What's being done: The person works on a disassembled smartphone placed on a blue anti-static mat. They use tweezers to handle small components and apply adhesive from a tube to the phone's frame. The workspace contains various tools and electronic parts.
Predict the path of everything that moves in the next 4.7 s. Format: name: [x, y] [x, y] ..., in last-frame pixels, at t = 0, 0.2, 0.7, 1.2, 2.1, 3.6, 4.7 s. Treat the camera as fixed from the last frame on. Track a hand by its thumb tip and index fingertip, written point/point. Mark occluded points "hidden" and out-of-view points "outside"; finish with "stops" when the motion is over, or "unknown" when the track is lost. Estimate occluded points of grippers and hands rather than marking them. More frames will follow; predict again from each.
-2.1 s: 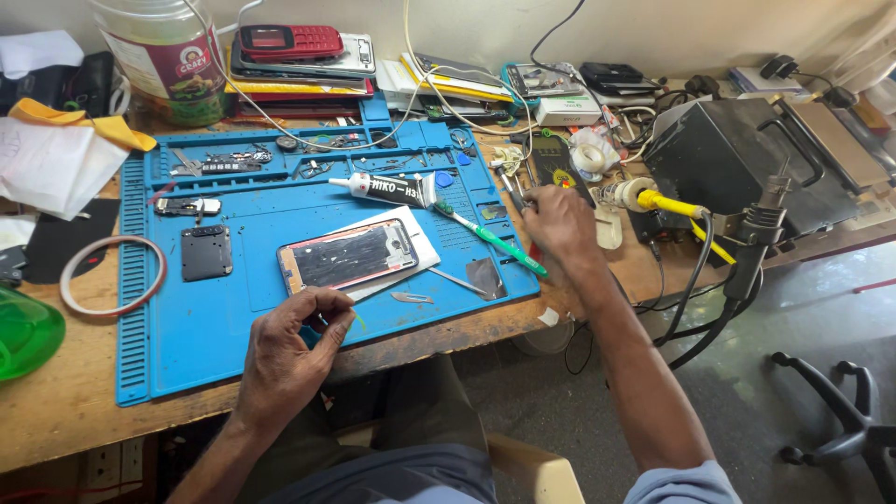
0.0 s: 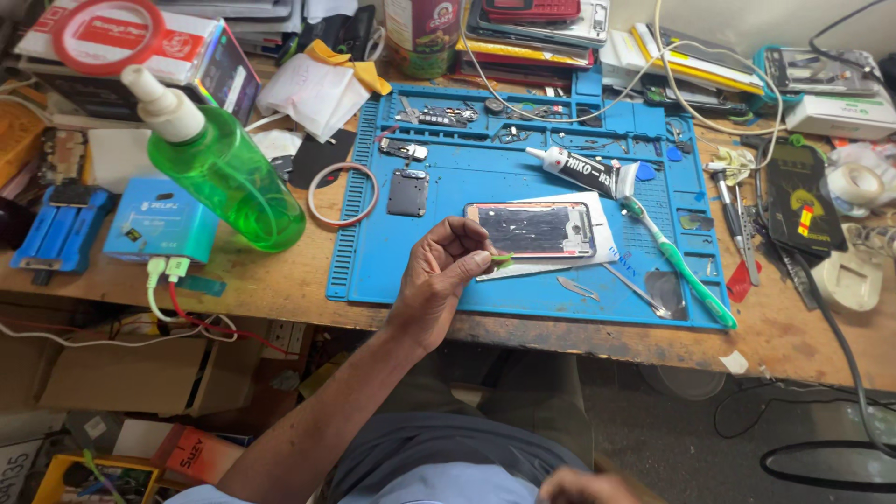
small metal scissors: hidden [612, 393] [599, 255] [614, 264] [572, 299] [552, 320] [553, 328]
green rubber band: [501, 259] [505, 260] [528, 279] [538, 285] [546, 262] [557, 277] [552, 286]
left hand: [487, 254]/[484, 240] [494, 257]/[491, 247] [516, 280]/[515, 269] [530, 285]/[534, 273] [530, 264]/[537, 265] [544, 284]/[554, 276] [549, 286]/[555, 285]

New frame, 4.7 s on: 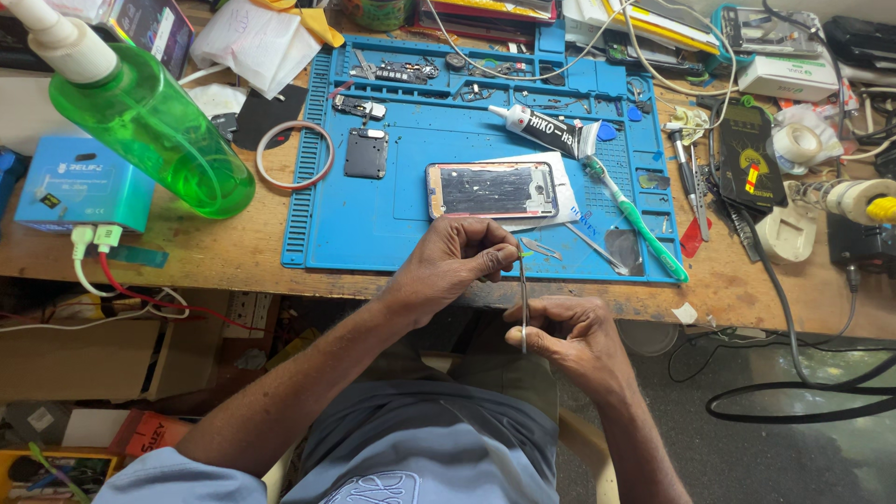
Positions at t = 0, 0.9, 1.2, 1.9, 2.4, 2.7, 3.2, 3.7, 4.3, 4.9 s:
disassembled smartphone frame: [491, 190] [491, 190] [491, 190] [491, 190] [491, 190] [508, 168] [498, 160] [505, 162] [507, 163] [513, 177]
small metal scissors: [524, 298] [537, 315] [613, 264] [670, 198] stops
green rubber band: [522, 255] [526, 304] [509, 274] [480, 279] [417, 210] [380, 170] stops
left hand: [518, 253]/[525, 253] [517, 281]/[524, 288] [504, 253]/[516, 262] [501, 248]/[510, 258] [442, 198]/[456, 177] [504, 220]/[522, 202] [511, 222]/[525, 201] [512, 225]/[526, 197] [510, 234]/[519, 196] [505, 225]/[519, 175]
right hand: [511, 338]/[511, 320] [523, 366]/[521, 346] [602, 285]/[617, 250] [520, 268]/[520, 251] [571, 210]/[571, 203] [545, 208]/[546, 196] [544, 206]/[543, 193] [556, 210]/[549, 194] [562, 225]/[543, 195] [554, 210]/[549, 194]

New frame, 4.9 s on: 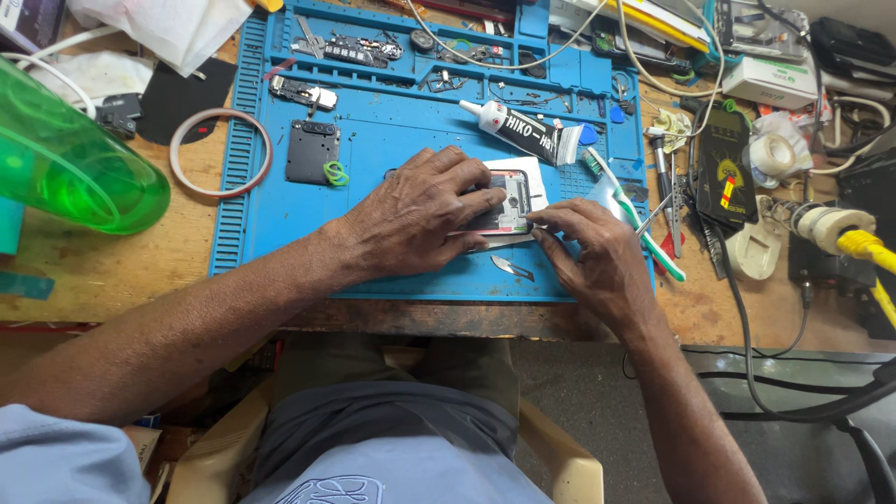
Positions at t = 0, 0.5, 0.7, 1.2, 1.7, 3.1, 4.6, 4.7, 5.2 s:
disassembled smartphone frame: [497, 204] [492, 203] [493, 198] [505, 171] [460, 194] [417, 128] [431, 170] [445, 192] [451, 208]
small scalpel blade: [512, 267] [512, 267] [512, 267] [512, 267] [512, 267] [460, 253] [508, 254] [511, 261] [536, 266]
left hand: [484, 252]/[502, 197] [471, 245]/[487, 196] [472, 231]/[479, 195] [474, 182]/[473, 174] [480, 167]/[483, 158] [419, 95]/[427, 92] [460, 135]/[436, 158] [483, 149]/[454, 169] [475, 198]/[482, 186]
right hand: [537, 237]/[533, 218] [545, 229]/[539, 213] [555, 225]/[551, 201] [559, 215]/[560, 180] [557, 215]/[547, 192] [460, 269]/[459, 258] [524, 274]/[520, 260] [527, 285]/[523, 271] [567, 275]/[574, 256]

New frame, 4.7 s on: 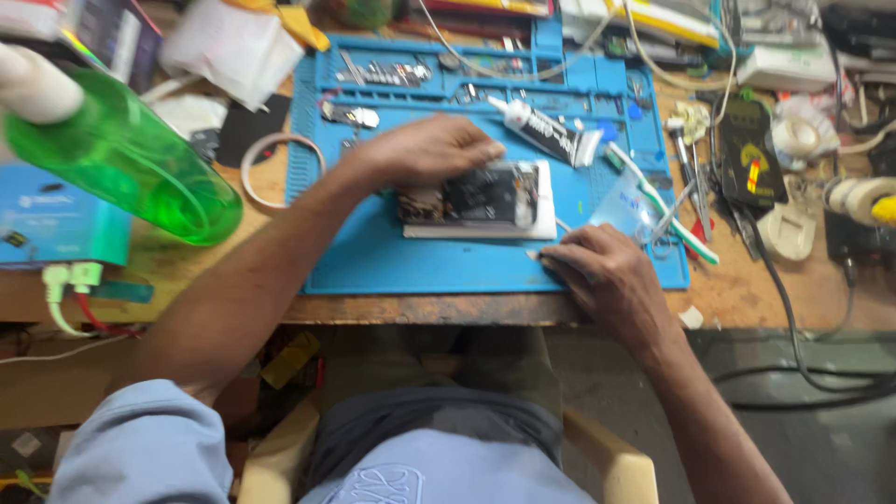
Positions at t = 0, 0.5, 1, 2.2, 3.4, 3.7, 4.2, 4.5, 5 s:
disassembled smartphone frame: [469, 196] [478, 211] [504, 184] [497, 173] stops
black and white adhesive tube: [549, 133] [549, 133] [549, 133] [549, 133] [562, 117] [568, 43] [541, 62] [550, 69] [557, 74]
small white tube cap: [497, 105] [497, 105] [497, 105] [497, 105] [489, 120] [477, 53] [472, 61] [479, 52] [486, 66]
small scalpel blade: [536, 255] [564, 248] stops
left hand: [503, 144]/[478, 167] [499, 187]/[504, 178] [503, 205]/[494, 202] [335, 335]/[324, 315] [510, 58]/[519, 51] [513, 41]/[516, 4] [499, 42]/outside outside [482, 23]/[472, 39]
right hand: [553, 267]/[548, 254] [591, 255]/[596, 236] [595, 256]/[601, 240] unknown

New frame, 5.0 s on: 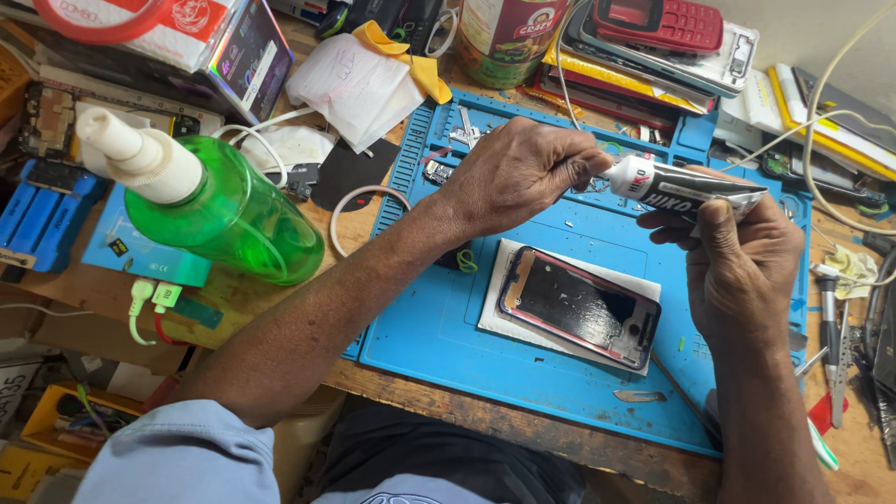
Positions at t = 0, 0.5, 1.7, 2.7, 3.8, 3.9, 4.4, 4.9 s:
black and white adhesive tube: [679, 189] [750, 167] [717, 220] [775, 365] [802, 439] [807, 432] [791, 401] [632, 490]
small white tube cap: [598, 172] [513, 154] [490, 207] stops
crumpled yellowish rag: [848, 270] [848, 270] [848, 270] [848, 270] [860, 282] [858, 296] [844, 394] [578, 437]
left hand: [603, 166]/[588, 173] [522, 165]/[519, 134] [442, 171]/[444, 158] [559, 248]/[579, 216] [861, 273]/outside [889, 270]/outside [870, 389]/[879, 388] [580, 443]/[592, 445]
right hand: [716, 209]/[691, 193] [798, 187]/[775, 186] [757, 239]/[731, 247] [854, 442]/[838, 410] outside outside outside/[891, 476] outside

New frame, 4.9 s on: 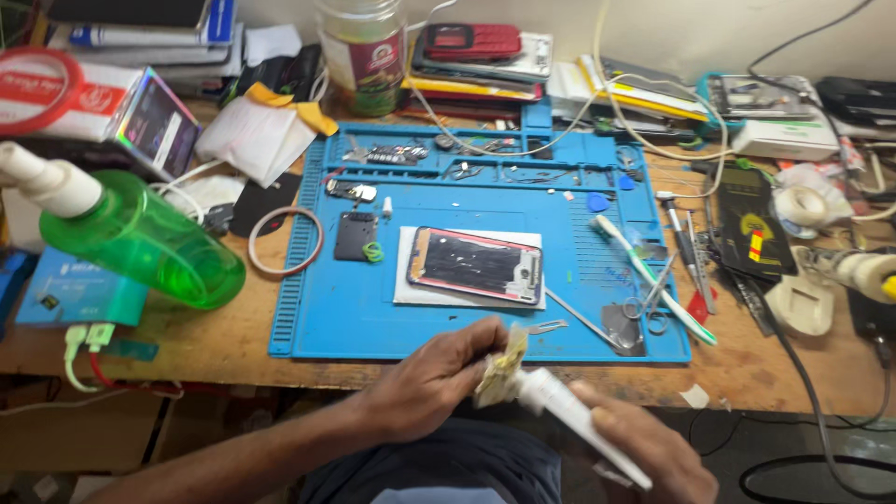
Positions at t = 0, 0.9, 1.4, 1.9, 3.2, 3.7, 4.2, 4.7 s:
disassembled smartphone frame: [475, 265] [475, 265] [475, 265] [475, 265] [472, 239] [485, 241] [488, 247] [490, 248]
black and white adhesive tube: [581, 426] [526, 489] [666, 466] [614, 323] [510, 244] [468, 246] stops
crumpled yellowish rag: [500, 370] [431, 475] [399, 429] [302, 176] stops
left hand: [493, 364]/[506, 366] [427, 465]/[415, 460] [381, 418]/[390, 424] [385, 265]/[393, 198] [382, 148]/[471, 149] [375, 170]/[470, 165] stops
right hand: [590, 449]/[596, 414] [553, 499]/[542, 463] [664, 446]/[644, 425] [627, 340]/[622, 318] [516, 261]/[521, 236] [469, 264]/[477, 232] stops

